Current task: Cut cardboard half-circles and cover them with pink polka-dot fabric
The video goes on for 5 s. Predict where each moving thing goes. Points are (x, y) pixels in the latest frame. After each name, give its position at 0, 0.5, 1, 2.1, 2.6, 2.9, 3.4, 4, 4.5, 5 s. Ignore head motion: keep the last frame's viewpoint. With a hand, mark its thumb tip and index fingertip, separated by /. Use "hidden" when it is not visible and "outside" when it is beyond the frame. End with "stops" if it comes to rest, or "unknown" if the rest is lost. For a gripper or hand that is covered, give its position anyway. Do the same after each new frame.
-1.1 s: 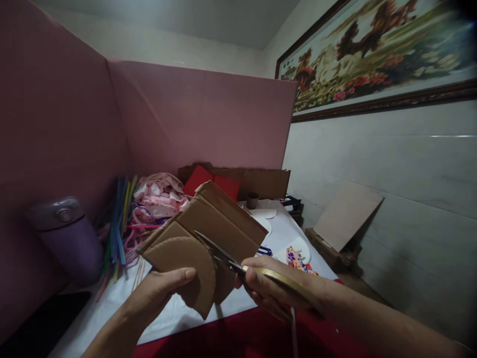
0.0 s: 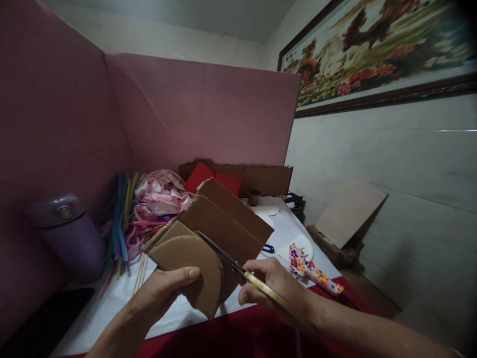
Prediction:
brown cardboard sheet: (225, 225) (227, 225) (228, 226) (230, 234) (234, 238) (235, 239) (234, 245) (235, 245) (236, 249) (239, 253)
smooth cardboard half-circle: (194, 266) (193, 268) (194, 270) (195, 280) (198, 286) (198, 289) (202, 299) (199, 304) (201, 307) (202, 309)
left hand: (200, 268)/(201, 264) (198, 270)/(202, 258) (199, 273)/(203, 268) (198, 285)/(208, 267) (198, 293)/(210, 280) (198, 295)/(211, 282) (199, 314)/(217, 286) (196, 320)/(218, 293) (194, 333)/(218, 301) (193, 339)/(212, 314)
right hand: (236, 297)/(247, 297) (260, 277)/(249, 290) (243, 273)/(248, 287) (255, 279)/(243, 286) (245, 294)/(254, 292) (247, 305)/(255, 296) (249, 300)/(245, 293) (253, 310)/(257, 303) (244, 306)/(254, 297) (247, 317)/(256, 303)

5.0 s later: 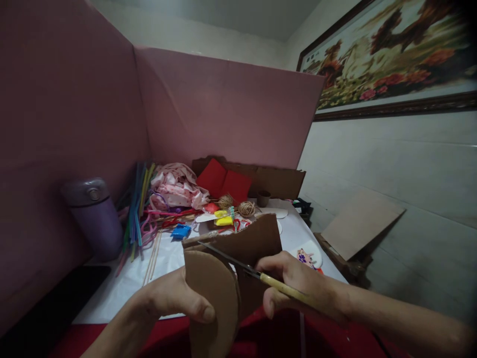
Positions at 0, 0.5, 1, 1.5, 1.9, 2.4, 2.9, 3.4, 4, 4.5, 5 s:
gold-handled scissors: (259, 275) (256, 274) (267, 275) (269, 277) (274, 281) (261, 272) (259, 236) (262, 247) (253, 241) (257, 245) (264, 246)
brown cardboard sheet: (252, 249) (254, 249) (260, 256) (263, 257) (263, 261) (262, 254) (258, 258) (249, 254) (246, 234) stops
smooth cardboard half-circle: (215, 297) (217, 302) (222, 302) (228, 313) (229, 317) (225, 316) (215, 296) (219, 269) (216, 256) (221, 255) (227, 257)
left hand: (206, 323)/(224, 303) (207, 336)/(231, 309) (211, 347)/(238, 324) outside/(243, 341) outside/(250, 343) outside/(238, 349) (208, 339)/(231, 313) (224, 285)/(233, 262) (221, 254)/(228, 244) (227, 256)/(230, 249) (215, 256)/(220, 252)
right hand: (260, 310)/(268, 298) (264, 312)/(269, 293) (274, 314)/(285, 296) (280, 322)/(285, 297) (276, 323)/(288, 303) (271, 326)/(273, 292) (252, 254)/(257, 251) (245, 267)/(249, 250) (241, 252)/(238, 242) (245, 263)/(243, 242) (250, 259)/(249, 239)

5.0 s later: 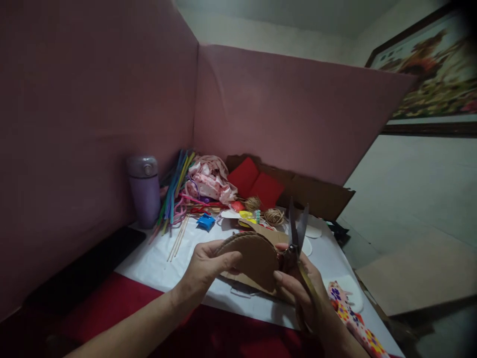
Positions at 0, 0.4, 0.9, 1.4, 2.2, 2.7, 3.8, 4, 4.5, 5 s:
gold-handled scissors: (294, 261) (296, 256) (308, 256) (311, 255) (308, 257) (307, 254) (301, 259) (287, 259) (290, 261) (266, 281)
smooth cardboard half-circle: (252, 259) (253, 260) (255, 253) (256, 254) (255, 255) (254, 253) (255, 271) (255, 308) (244, 298) (242, 289)
creased cardboard half-circle: hidden hidden hidden hidden hidden hidden hidden (223, 260) (256, 262) hidden
left hand: (241, 253)/(245, 251) (240, 253)/(246, 254) (241, 252)/(246, 244) (244, 251)/(245, 242) (242, 250)/(243, 242) (237, 249)/(239, 240) (247, 277)/(249, 271) (258, 295)/(259, 286) (250, 268)/(260, 265) (242, 253)/(246, 245)
right hand: (276, 269)/(277, 248) (279, 269)/(278, 247) (286, 264)/(289, 243) (287, 267)/(290, 245) (286, 270)/(289, 249) (292, 258)/(286, 244) (286, 262)/(285, 247) (275, 281)/(271, 255) (289, 275)/(272, 256) (255, 317)/(254, 281)

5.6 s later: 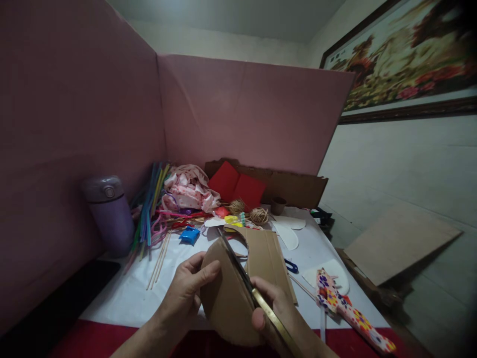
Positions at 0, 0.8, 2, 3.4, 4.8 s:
gold-handled scissors: (252, 289) (255, 283) (274, 267) (311, 251) (292, 246)
brown cardboard sheet: (265, 257) (265, 257) (265, 257) (265, 257) (256, 289)
smooth cardboard half-circle: (227, 296) (226, 297) (224, 271) (175, 240) (175, 240)
left hand: (222, 264)/(221, 259) (220, 259)/(223, 256) (215, 252)/(214, 256) (249, 238)/(247, 246) (253, 242)/(266, 245)
right hand: (255, 320)/(235, 297) (259, 293)/(239, 293) (256, 285)/(261, 261) (295, 237)/(299, 237) (279, 259)/(268, 242)

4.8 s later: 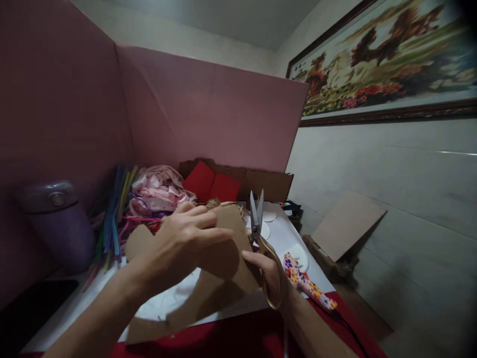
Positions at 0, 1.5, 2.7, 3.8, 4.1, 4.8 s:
gold-handled scissors: (257, 237) (249, 244) (237, 261) (258, 247) (249, 254) (251, 250)
brown cardboard sheet: (220, 278) (212, 276) (211, 269) (208, 265) (216, 262) (219, 264)
creased cardboard half-circle: (222, 249) (217, 258) (201, 254) (200, 247) (202, 249) (207, 248)
left hand: (220, 238)/(233, 239) (219, 255)/(224, 251) (214, 257)/(219, 286) (202, 247)/(212, 244) (208, 252)/(219, 256) (198, 246)/(214, 242)
right hand: (245, 250)/(237, 236) (236, 254)/(238, 239) (228, 272)/(231, 244) (244, 246)/(247, 238) (229, 263)/(224, 252) (231, 261)/(225, 250)

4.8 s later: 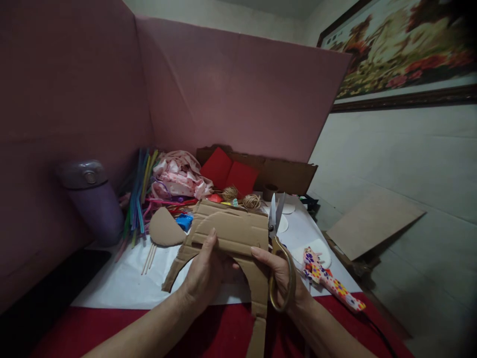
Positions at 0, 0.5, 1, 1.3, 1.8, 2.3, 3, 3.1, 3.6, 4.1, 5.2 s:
gold-handled scissors: (274, 240) (274, 240) (274, 242) (274, 242) (274, 242) (272, 244) (270, 241) (265, 243) (245, 252) (233, 255) (232, 254)
brown cardboard sheet: (238, 251) (239, 253) (241, 253) (240, 255) (239, 255) (235, 252) (225, 251) (218, 245) (194, 231) (185, 227) (188, 229)
creased cardboard half-circle: (227, 234) (228, 235) (229, 238) (229, 238) (229, 238) (226, 237) (209, 231) (201, 226) (177, 214) (169, 215) (173, 217)
left hand: (218, 231)/(234, 229) (220, 234)/(233, 234) (220, 238)/(232, 236) (220, 239)/(231, 235) (221, 239)/(232, 237) (221, 238)/(233, 236) (221, 234)/(225, 229) (214, 228)/(216, 224) (190, 213)/(190, 204) (185, 212)/(187, 207) (190, 215)/(192, 211)
right hand: (253, 249)/(245, 238) (253, 248)/(246, 238) (251, 249)/(242, 245) (252, 250)/(242, 244) (252, 251)/(242, 245) (250, 254)/(242, 245) (271, 237)/(250, 229) (273, 239)/(248, 234) (259, 264)/(231, 257) (240, 271)/(227, 272) (230, 268)/(223, 270)

